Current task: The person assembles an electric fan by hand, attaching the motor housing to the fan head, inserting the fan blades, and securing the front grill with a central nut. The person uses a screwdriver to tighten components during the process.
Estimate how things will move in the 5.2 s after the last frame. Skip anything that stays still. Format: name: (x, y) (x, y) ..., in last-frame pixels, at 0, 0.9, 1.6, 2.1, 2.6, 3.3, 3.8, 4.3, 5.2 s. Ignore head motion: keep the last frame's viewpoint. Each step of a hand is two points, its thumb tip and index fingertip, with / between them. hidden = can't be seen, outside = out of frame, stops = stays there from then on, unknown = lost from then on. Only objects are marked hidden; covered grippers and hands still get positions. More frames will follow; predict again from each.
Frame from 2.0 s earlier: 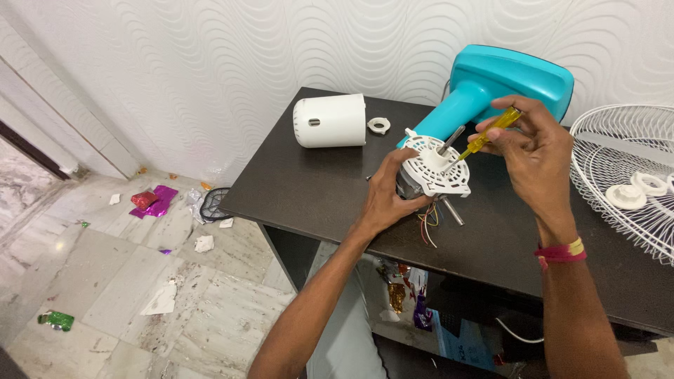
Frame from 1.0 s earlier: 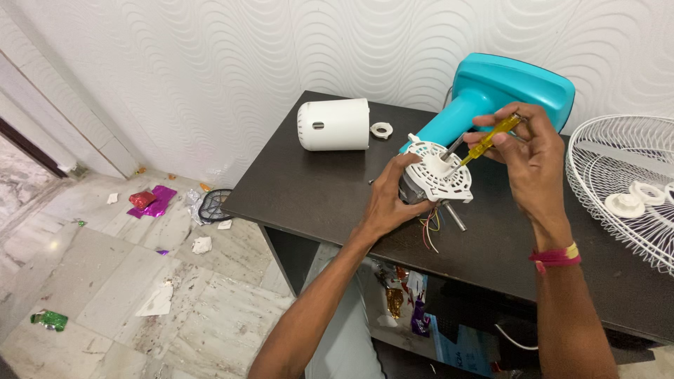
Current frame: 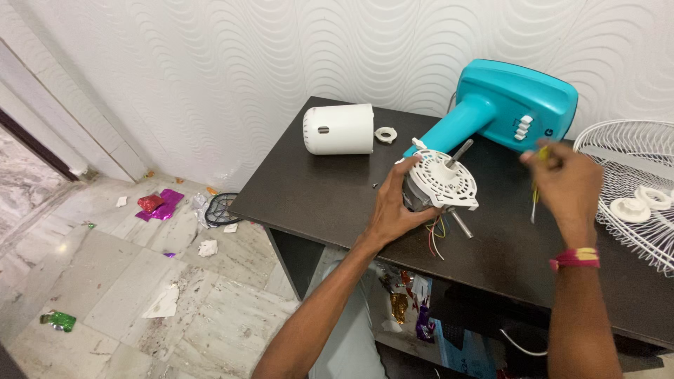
yellow screwdriver: (538, 181) (484, 218) stops
fan motor with white slotted plate: (438, 182) (372, 175) (359, 187) (393, 190) (441, 207) (425, 199) (421, 194) stops
left hand: (443, 214)/(420, 157) (383, 203)/(350, 155) (370, 216)/(344, 176) (401, 219)/(375, 174) (430, 225)/(425, 190) (426, 216)/(403, 164) (419, 215)/(401, 163) (411, 213)/(408, 179) (410, 214)/(408, 179)
right hand: (523, 162)/(539, 150) (434, 176)/(429, 164) (392, 179)/(386, 170) (408, 147)/(408, 140) (458, 186)/(459, 177) (447, 186)/(445, 175) (445, 182)/(447, 170) (431, 172)/(429, 160) (422, 179)/(414, 167)

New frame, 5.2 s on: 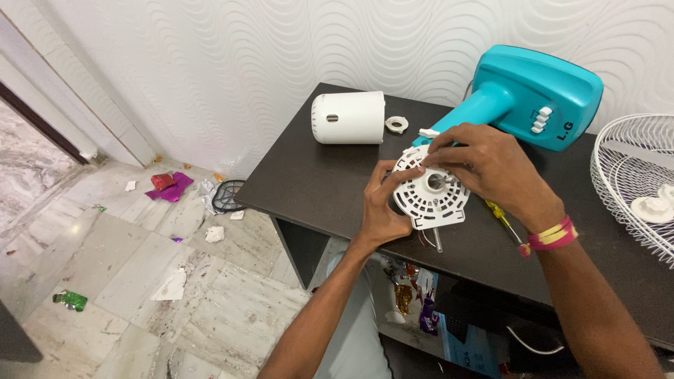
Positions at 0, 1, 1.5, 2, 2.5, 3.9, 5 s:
yellow screwdriver: (500, 216) (500, 216) (500, 216) (500, 216) (500, 216) (504, 131) (454, 143)
right hand: (437, 173)/(429, 160) (448, 173)/(431, 158) (434, 172)/(429, 162) (440, 171)/(429, 159) (440, 170)/(433, 161) (501, 138)/(527, 95) (456, 149)/(450, 117)

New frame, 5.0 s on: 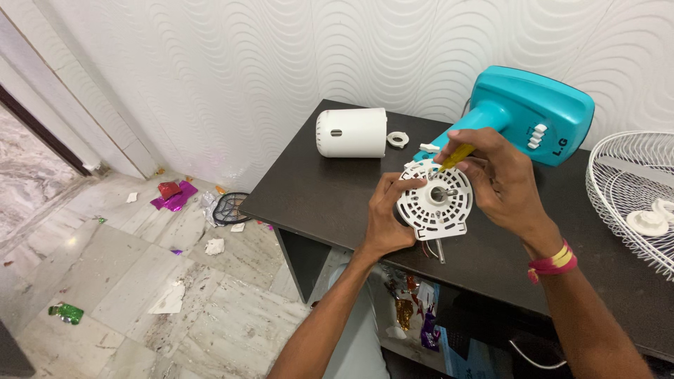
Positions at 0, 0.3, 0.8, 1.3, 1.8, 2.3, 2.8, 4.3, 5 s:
yellow screwdriver: (454, 159) (454, 161) (460, 158) (464, 162) (469, 161) (461, 166) (457, 165) (452, 161) (448, 159)
right hand: (455, 164)/(449, 134) (452, 166)/(456, 143) (455, 153)/(459, 114) (444, 166)/(444, 129) (446, 171)/(456, 127) (462, 164)/(468, 133) (464, 165)/(457, 144) (457, 155)/(455, 121) (447, 157)/(445, 142)

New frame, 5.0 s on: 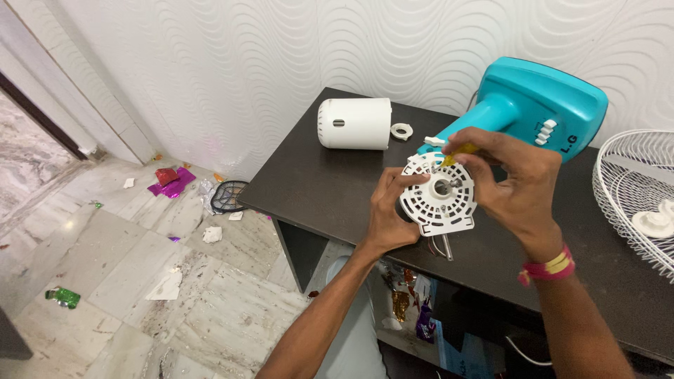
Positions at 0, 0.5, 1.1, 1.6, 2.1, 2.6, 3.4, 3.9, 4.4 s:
yellow screwdriver: (458, 154) (475, 158) (505, 172) (525, 181) stops
fan motor with white slotted plate: (438, 193) (440, 194) (438, 201) (454, 202) (454, 190) (452, 198) (453, 200) (449, 204) (453, 216)
white cylindrical motor housing: (354, 123) (354, 123) (354, 123) (354, 123) (354, 123) (357, 126) (393, 160) (402, 160) (434, 179)
left hand: (430, 217)/(426, 179) (428, 219)/(425, 179) (439, 219)/(420, 167) (451, 224)/(445, 171) (425, 226)/(437, 166) (359, 124)/(318, 115) (375, 157)/(365, 131) (381, 157)/(372, 131) (407, 185)/(403, 141)
right hand: (457, 151)/(456, 136) (468, 155)/(490, 140) (520, 215)/(494, 194) (455, 257)/(473, 168) (443, 225)/(481, 156) (448, 234)/(470, 170) (446, 235)/(477, 182) (442, 239)/(468, 193) (440, 239)/(464, 200)

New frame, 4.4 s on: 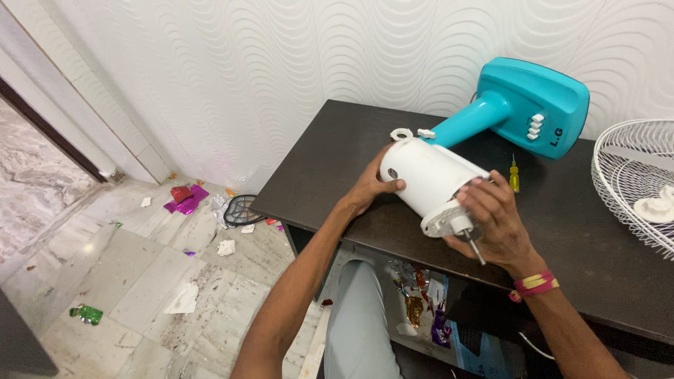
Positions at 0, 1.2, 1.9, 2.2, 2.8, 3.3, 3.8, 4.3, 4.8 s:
fan motor with white slotted plate: (449, 215) (448, 227) (435, 213) (438, 214) (449, 210) (443, 212) (441, 213) (419, 212) (422, 211)
white cylindrical motor housing: (427, 179) (431, 194) (418, 175) (425, 177) (436, 177) (433, 184) (430, 184) (408, 184) (413, 181)
left hand: (404, 187)/(400, 147) (404, 187)/(413, 165) (401, 201)/(385, 133) (411, 201)/(403, 138) (442, 225)/(437, 156) (439, 214)/(427, 163) (423, 227)/(422, 164) (400, 240)/(384, 155) (407, 235)/(387, 152)
right hand: (438, 238)/(457, 199) (433, 256)/(463, 198) (436, 221)/(434, 188) (447, 218)/(446, 187) (441, 224)/(458, 178) (457, 229)/(447, 175) (452, 229)/(455, 165) (440, 214)/(444, 187) (450, 212)/(451, 189)

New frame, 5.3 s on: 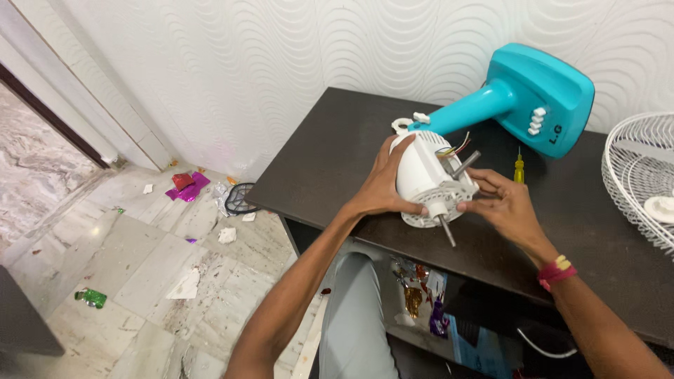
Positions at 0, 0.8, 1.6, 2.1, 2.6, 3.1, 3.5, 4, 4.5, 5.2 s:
fan motor with white slotted plate: (436, 200) (446, 206) (450, 193) (458, 177) (457, 167) (451, 180) (458, 192) (445, 192) (446, 195) (451, 195)
white cylindrical motor housing: (428, 169) (442, 175) (434, 166) (436, 159) (435, 156) (434, 162) (441, 166) (436, 164) (437, 166) (442, 165)
left hand: (423, 213)/(411, 135) (423, 226)/(428, 146) (431, 225)/(400, 140) (436, 203)/(406, 135) (433, 190)/(403, 138) (424, 188)/(404, 139) (435, 204)/(410, 135) (426, 204)/(407, 137) (433, 209)/(413, 133) (438, 208)/(425, 131)
right hand: (461, 204)/(462, 172) (453, 236)/(469, 152) (463, 203)/(461, 180) (468, 206)/(468, 176) (470, 187)/(469, 160) (478, 184)/(477, 164) (479, 184)/(472, 171) (467, 196)/(471, 167) (462, 197)/(472, 172) (462, 199)/(466, 177)

